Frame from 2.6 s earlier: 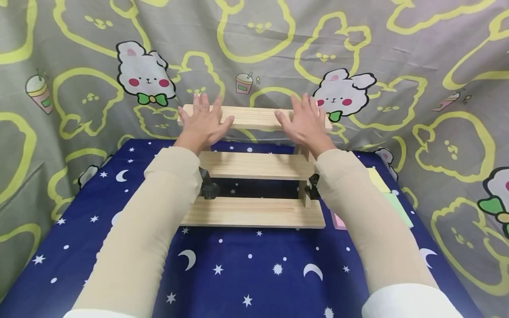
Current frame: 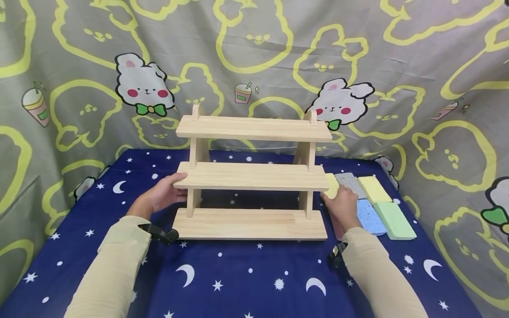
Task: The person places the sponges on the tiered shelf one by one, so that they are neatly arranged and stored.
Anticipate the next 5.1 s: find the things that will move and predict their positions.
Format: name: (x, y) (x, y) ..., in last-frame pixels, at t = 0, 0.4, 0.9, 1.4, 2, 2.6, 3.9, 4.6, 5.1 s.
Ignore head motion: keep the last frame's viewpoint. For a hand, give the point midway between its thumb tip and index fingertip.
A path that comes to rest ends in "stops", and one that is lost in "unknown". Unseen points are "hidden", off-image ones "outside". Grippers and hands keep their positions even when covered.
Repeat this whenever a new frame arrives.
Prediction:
pale yellow sponge: (331, 185) (331, 184) (331, 184) (335, 180) (348, 169) (355, 136) (257, 126) (229, 125) (221, 123)
right hand: (332, 193) (332, 194) (332, 194) (340, 189) (357, 176) (367, 141) (267, 131) (237, 123) (229, 121)

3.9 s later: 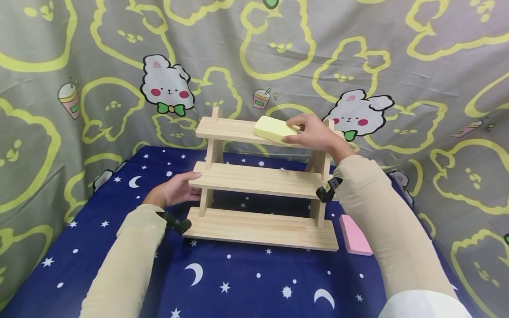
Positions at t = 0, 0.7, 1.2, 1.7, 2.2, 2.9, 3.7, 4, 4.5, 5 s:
pale yellow sponge: (275, 131) (247, 128) (239, 126) stops
right hand: (286, 136) (256, 126) (248, 124) (248, 124) (251, 123) (280, 127) (327, 138) (343, 141) (364, 161) (369, 194)

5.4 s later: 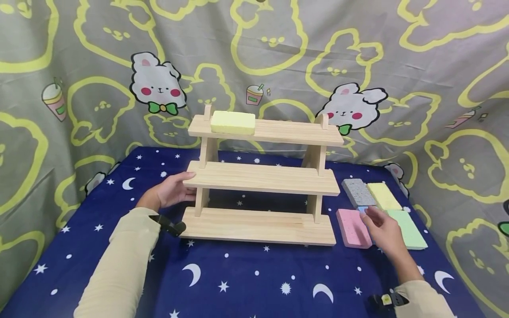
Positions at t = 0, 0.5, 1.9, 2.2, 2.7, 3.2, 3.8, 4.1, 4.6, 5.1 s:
pink sponge: (354, 228) (354, 228) (355, 226) (361, 218) (377, 173) (342, 143) (301, 133) (293, 132) (289, 131) (285, 129)
right hand: (369, 212) (368, 224) (364, 227) (371, 218) (384, 175) (349, 138) (305, 128) (296, 133) (292, 129) (287, 129)

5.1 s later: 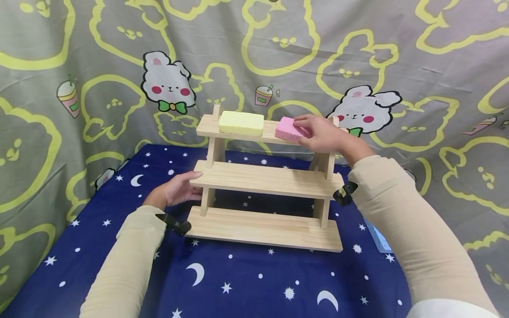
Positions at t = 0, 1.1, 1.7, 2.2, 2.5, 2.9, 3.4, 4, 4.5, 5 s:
blue sponge: (380, 238) (380, 238) (380, 238) (380, 238) (380, 238) (380, 238) (383, 231) (382, 229) (384, 228) (387, 212)
right hand: (296, 130) (315, 122) (349, 131) (380, 155) (393, 176) (389, 202) (390, 224) (389, 231) (390, 229) (396, 213)

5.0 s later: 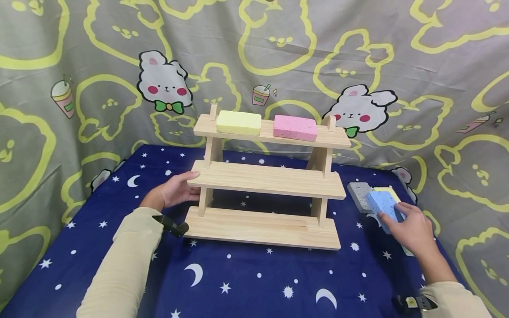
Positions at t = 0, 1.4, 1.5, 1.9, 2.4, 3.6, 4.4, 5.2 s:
blue sponge: (384, 209) (323, 185) (318, 185) (299, 182) (277, 177) (236, 173) stops
right hand: (393, 211) (328, 189) (323, 188) (303, 185) (280, 180) (237, 173) (234, 173) (261, 175)

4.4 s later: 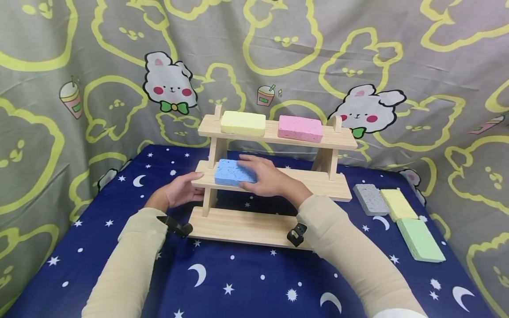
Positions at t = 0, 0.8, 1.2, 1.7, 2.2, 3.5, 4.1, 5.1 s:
right hand: (238, 174) (265, 176) (281, 179) (309, 180) (336, 182) (377, 195) (382, 201) (378, 208)

